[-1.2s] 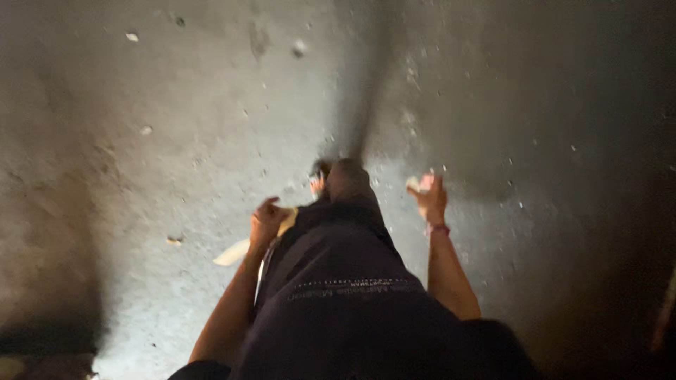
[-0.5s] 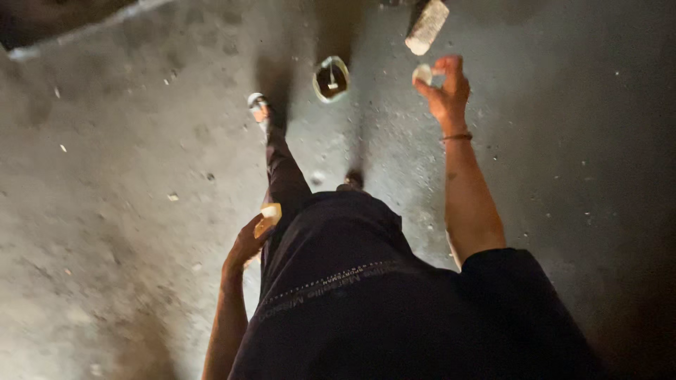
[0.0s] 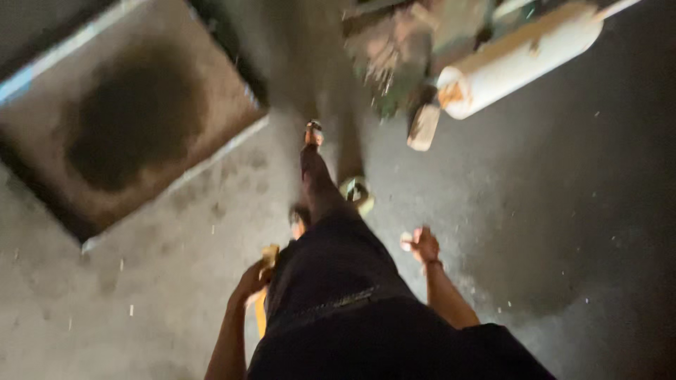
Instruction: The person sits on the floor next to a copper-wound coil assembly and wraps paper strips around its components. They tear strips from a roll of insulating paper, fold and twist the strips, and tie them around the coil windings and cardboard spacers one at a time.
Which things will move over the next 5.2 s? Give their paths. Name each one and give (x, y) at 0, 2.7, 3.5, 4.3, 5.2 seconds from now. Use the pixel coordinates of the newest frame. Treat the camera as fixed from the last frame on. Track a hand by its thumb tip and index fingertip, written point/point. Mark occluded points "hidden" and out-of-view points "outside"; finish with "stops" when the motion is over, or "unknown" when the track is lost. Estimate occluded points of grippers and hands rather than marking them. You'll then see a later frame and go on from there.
yellow-brown paper strip: (264, 280) outside hidden hidden hidden
white tape strip: hidden hidden outside outside (305, 207)
left hand: (278, 262)/(275, 247) outside outside outside (411, 280)/(401, 259)

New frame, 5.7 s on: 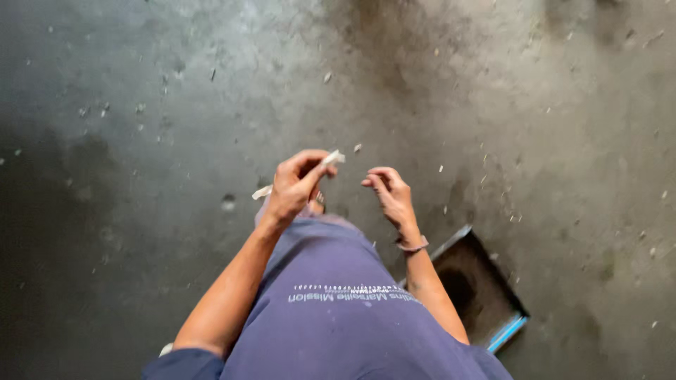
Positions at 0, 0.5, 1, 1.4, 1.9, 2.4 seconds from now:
white tape strip: (331, 159) outside outside outside hidden hidden
left hand: (322, 167)/(328, 160) outside outside outside outside outside
right hand: (372, 177)/(370, 174) outside outside outside outside outside

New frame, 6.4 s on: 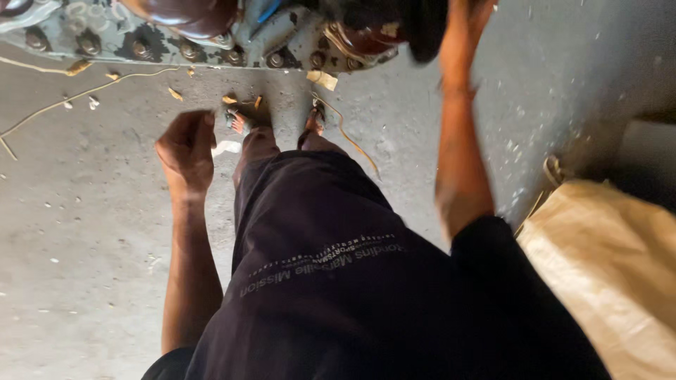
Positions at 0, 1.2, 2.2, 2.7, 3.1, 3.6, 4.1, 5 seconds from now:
white tape strip: (225, 148) (100, 143) (144, 135) (300, 178) (279, 189) (180, 204) (92, 218) (143, 79)
left hand: (210, 123)/(212, 124) (121, 131)/(126, 132) (198, 132)/(209, 138) (291, 178)/(297, 182) (277, 199)/(274, 194) (192, 207)/(198, 198) (126, 221)/(124, 216) (161, 41)/(157, 40)

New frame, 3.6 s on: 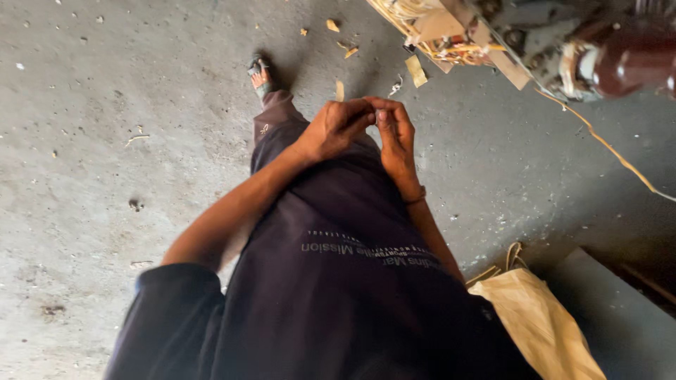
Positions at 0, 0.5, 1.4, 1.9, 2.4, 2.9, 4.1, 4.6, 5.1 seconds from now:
white tape strip: (334, 108) (228, 62) outside outside outside outside hidden hidden outside
left hand: (370, 120)/(374, 115) (284, 90)/(282, 84) outside unknown
right hand: (381, 114)/(374, 105) (298, 81)/(308, 86) outside unknown

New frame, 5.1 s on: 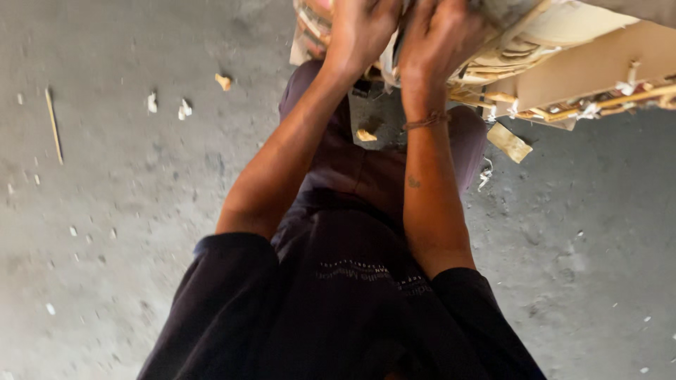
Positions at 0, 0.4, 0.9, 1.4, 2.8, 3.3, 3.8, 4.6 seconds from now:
white tape strip: (390, 61) outside outside outside outside outside outside outside
left hand: outside (394, 6)/outside outside outside outside outside outside outside
right hand: outside/(437, 2) outside outside outside outside outside/(402, 9) outside outside

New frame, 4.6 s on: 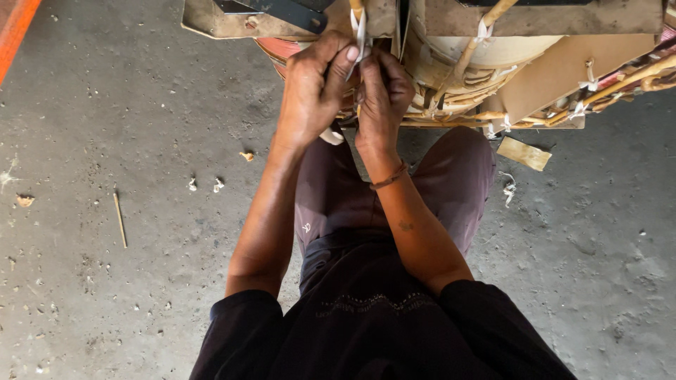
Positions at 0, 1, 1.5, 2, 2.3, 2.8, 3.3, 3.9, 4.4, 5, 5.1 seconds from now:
white tape strip: (359, 38) (359, 34) (357, 40) (355, 48) (360, 47) (359, 47) (358, 48) (369, 52) (358, 27) (362, 28) (364, 22)
left hand: (354, 47)/(355, 46) (344, 57)/(341, 44) (346, 64)/(340, 47) (345, 56)/(355, 7) (348, 56)/(361, 7) (349, 47)/(352, 7) (351, 70)/(362, 30) (350, 63)/(358, 23) (355, 49)/(351, 55) (348, 61)/(352, 10) (351, 64)/(359, 9)
right hand: (368, 57)/(362, 53) (374, 55)/(355, 60) (371, 84)/(368, 92) (355, 66)/(357, 39) (356, 58)/(344, 42) (356, 38)/(339, 37) (358, 65)/(354, 72) (385, 74)/(370, 93) (372, 62)/(363, 74) (362, 59)/(356, 63) (362, 59)/(357, 64)

